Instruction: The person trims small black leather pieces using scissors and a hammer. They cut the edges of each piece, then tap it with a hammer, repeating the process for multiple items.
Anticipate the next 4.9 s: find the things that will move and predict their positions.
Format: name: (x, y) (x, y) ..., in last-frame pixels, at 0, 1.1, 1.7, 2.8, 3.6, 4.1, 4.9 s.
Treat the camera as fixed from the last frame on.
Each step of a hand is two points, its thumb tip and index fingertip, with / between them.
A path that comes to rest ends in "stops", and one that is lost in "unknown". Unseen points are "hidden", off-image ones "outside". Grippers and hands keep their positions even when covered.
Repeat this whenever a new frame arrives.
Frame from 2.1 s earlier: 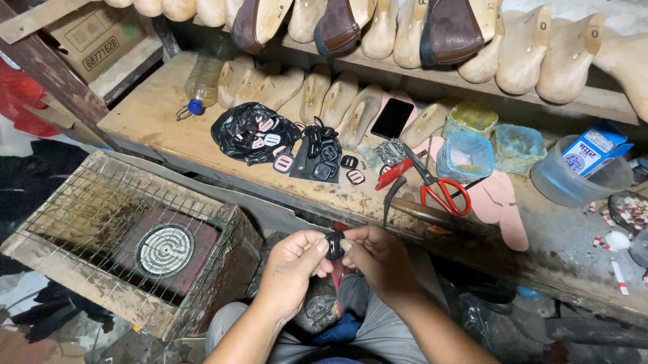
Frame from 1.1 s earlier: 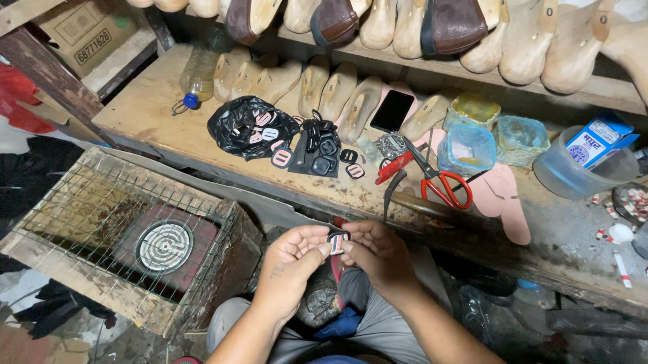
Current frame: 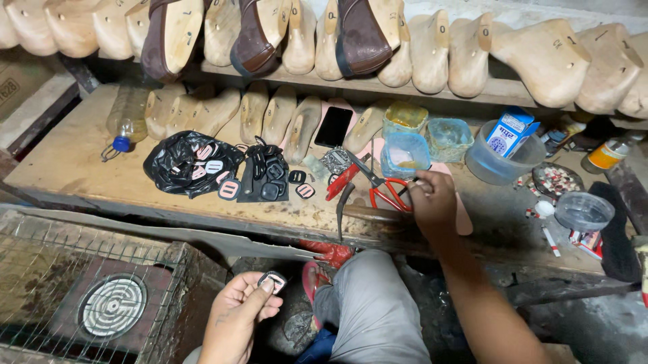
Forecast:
greenish glue-stained plastic tub: (449, 140) (455, 149) (452, 161) (454, 157) (448, 172) stops
small black-edged pink buckle: (271, 283) (263, 290) (265, 291) (269, 283) (290, 264) (295, 271) (296, 272)
left hand: (267, 284)/(271, 280) (259, 291)/(262, 286) (260, 292)/(261, 281) (257, 290)/(259, 273) (281, 268)/(287, 254) (283, 272)/(291, 259) (285, 275)/(291, 262)
right hand: (412, 184)/(419, 173) (448, 172)/(454, 165) (427, 177)/(443, 158) (437, 184)/(454, 158) (314, 278)/(304, 245) (310, 276)/(303, 247) (313, 276)/(304, 263)

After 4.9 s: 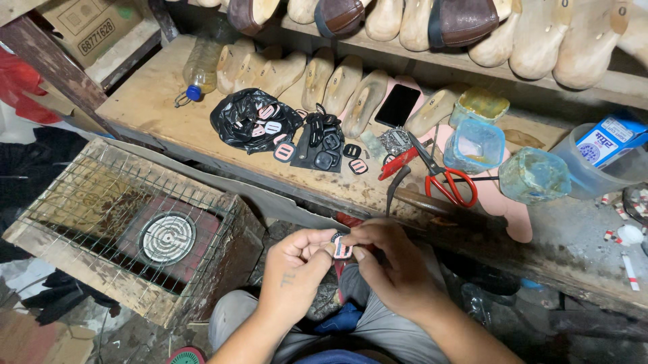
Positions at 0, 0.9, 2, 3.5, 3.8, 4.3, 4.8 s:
small black-edged pink buckle: (343, 247) (333, 242) (339, 243) (342, 246) (343, 253) (359, 191) (358, 187)
left hand: (330, 247)/(338, 236) (321, 244)/(326, 234) (325, 246)/(330, 239) (327, 251)/(333, 245) (329, 253)/(337, 248) (320, 250)/(326, 243) (291, 256)/(299, 248)
right hand: (361, 254)/(354, 240) (374, 247)/(372, 226) (363, 257)/(367, 230) (355, 268)/(358, 240) (346, 272)/(346, 230) (359, 203)/(355, 170) (350, 160)/(352, 136)

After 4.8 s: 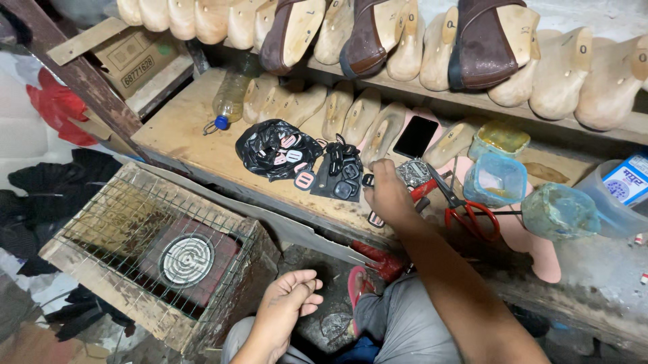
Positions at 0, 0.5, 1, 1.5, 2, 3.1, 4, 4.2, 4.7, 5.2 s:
black leather buckle with pink back: (369, 180) (373, 168) (348, 210) (311, 269) (314, 271) (380, 189) stops
black leather-covered square buckle: (343, 190) (343, 190) (343, 190) (343, 190) (343, 190) (343, 190) (339, 190) (336, 211) (301, 270) (305, 267)
left hand: (309, 285)/(316, 276) (302, 285)/(308, 277) (312, 277)/(318, 265) (310, 273)/(305, 245) (315, 277)/(311, 256) (306, 294)/(306, 276) (306, 301)/(309, 292) (300, 288)/(309, 281) (298, 269)/(300, 254) (295, 269)/(302, 255)
right hand: (368, 189)/(370, 166) (381, 170)/(385, 157) (361, 205)/(367, 179) (337, 278)/(344, 238) (343, 280)/(351, 243) (392, 188)/(397, 168) (345, 199)/(339, 176) (329, 217)/(328, 194) (319, 289)/(323, 262) (322, 281)/(320, 260)

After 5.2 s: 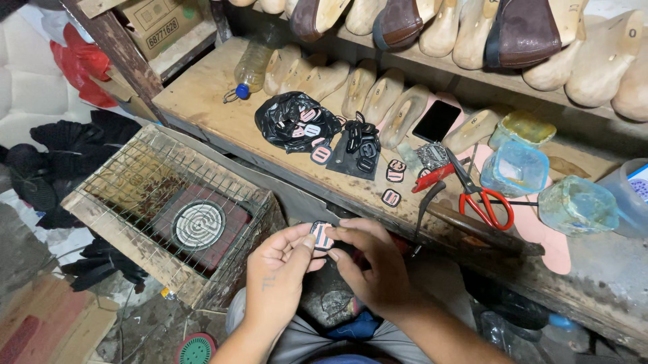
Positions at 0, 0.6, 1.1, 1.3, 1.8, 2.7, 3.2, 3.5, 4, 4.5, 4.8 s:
red-handled scissors: (474, 192) (474, 192) (474, 192) (474, 192) (474, 192) (474, 192) (474, 192) (471, 188) (491, 180) (401, 269) (367, 286)
black leather-covered square buckle: (322, 236) (324, 238) (326, 241) (326, 246) (326, 242) (332, 248) (331, 244) (321, 238) (325, 247) (324, 227) (321, 227)
left hand: (309, 239)/(317, 228) (311, 241)/(319, 230) (312, 244)/(321, 235) (312, 248)/(321, 240) (312, 247)/(314, 233) (317, 261)/(321, 249) (320, 258)/(318, 245) (315, 249)/(310, 219) (323, 251)/(321, 236) (316, 231)/(313, 225) (311, 228)/(314, 227)
right hand: (335, 253)/(337, 232) (335, 258)/(330, 235) (337, 266)/(330, 249) (337, 271)/(332, 254) (367, 246)/(373, 223) (431, 241)/(437, 241) (477, 210)/(495, 207) (471, 210)/(493, 207) (484, 195)/(509, 189) (395, 274)/(384, 264) (381, 304)/(360, 306)

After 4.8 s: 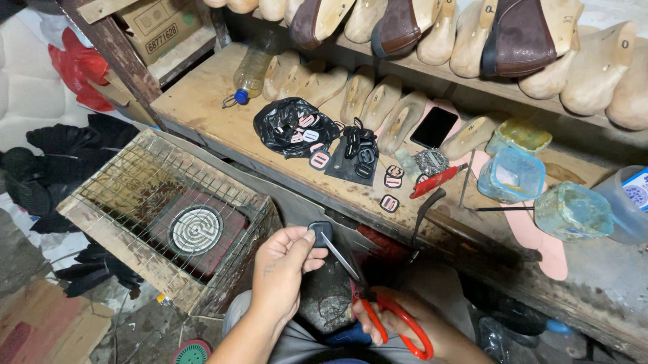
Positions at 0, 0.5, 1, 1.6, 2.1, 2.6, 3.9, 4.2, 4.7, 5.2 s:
black leather-covered square buckle: (320, 235) (321, 243) (320, 247) (321, 248) (318, 236) (322, 240) (323, 251) (318, 235) (323, 244) (326, 247)
left hand: (309, 235)/(312, 234) (305, 239)/(309, 239) (307, 241)/(313, 244) (308, 243)/(313, 245) (311, 244)/(311, 227) (309, 235)/(314, 239) (312, 240)/(318, 252) (311, 239)/(309, 244) (310, 239)/(319, 242) (312, 243)/(320, 246)
right hand: (379, 312)/(358, 313) (388, 310)/(356, 319) (372, 319)/(365, 319) (370, 323)/(374, 327) (377, 323)/(361, 320) (373, 324)/(361, 318) (373, 328)/(380, 332) (373, 331)/(361, 322) (375, 328)/(362, 321) (375, 320)/(368, 318)

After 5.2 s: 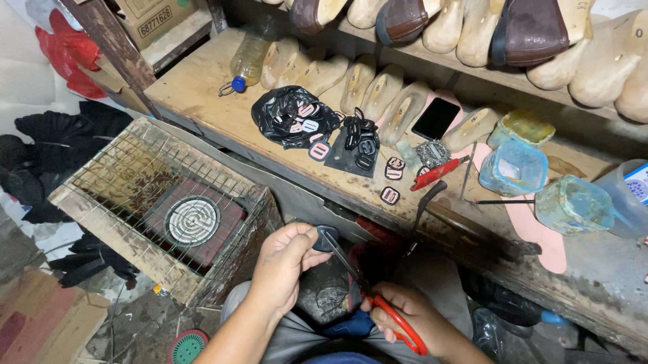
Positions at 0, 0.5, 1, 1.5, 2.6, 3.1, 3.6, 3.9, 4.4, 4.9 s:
red-handled scissors: (370, 293) (369, 293) (365, 295) (365, 298) (427, 181) (429, 148) (430, 164) stops
black leather-covered square buckle: (325, 239) (324, 238) (322, 232) (321, 240) (305, 234) (316, 238) (321, 238) (326, 233) (330, 240) (324, 240)
left hand: (311, 235)/(319, 238) (312, 235)/(318, 239) (322, 237)/(322, 226) (308, 225)/(317, 233) (296, 226)/(303, 229) (314, 242)/(315, 232) (319, 240)/(321, 229) (323, 237)/(322, 223) (331, 251)/(333, 235) (327, 250)/(327, 228)
right hand: (373, 312)/(366, 309) (372, 314)/(381, 319) (369, 317)/(359, 313) (371, 314)/(358, 314) (429, 202)/(447, 191) (422, 162)/(442, 150) (440, 168)/(444, 160) (367, 224)/(362, 215) (341, 243)/(341, 237) (338, 255)/(339, 249)

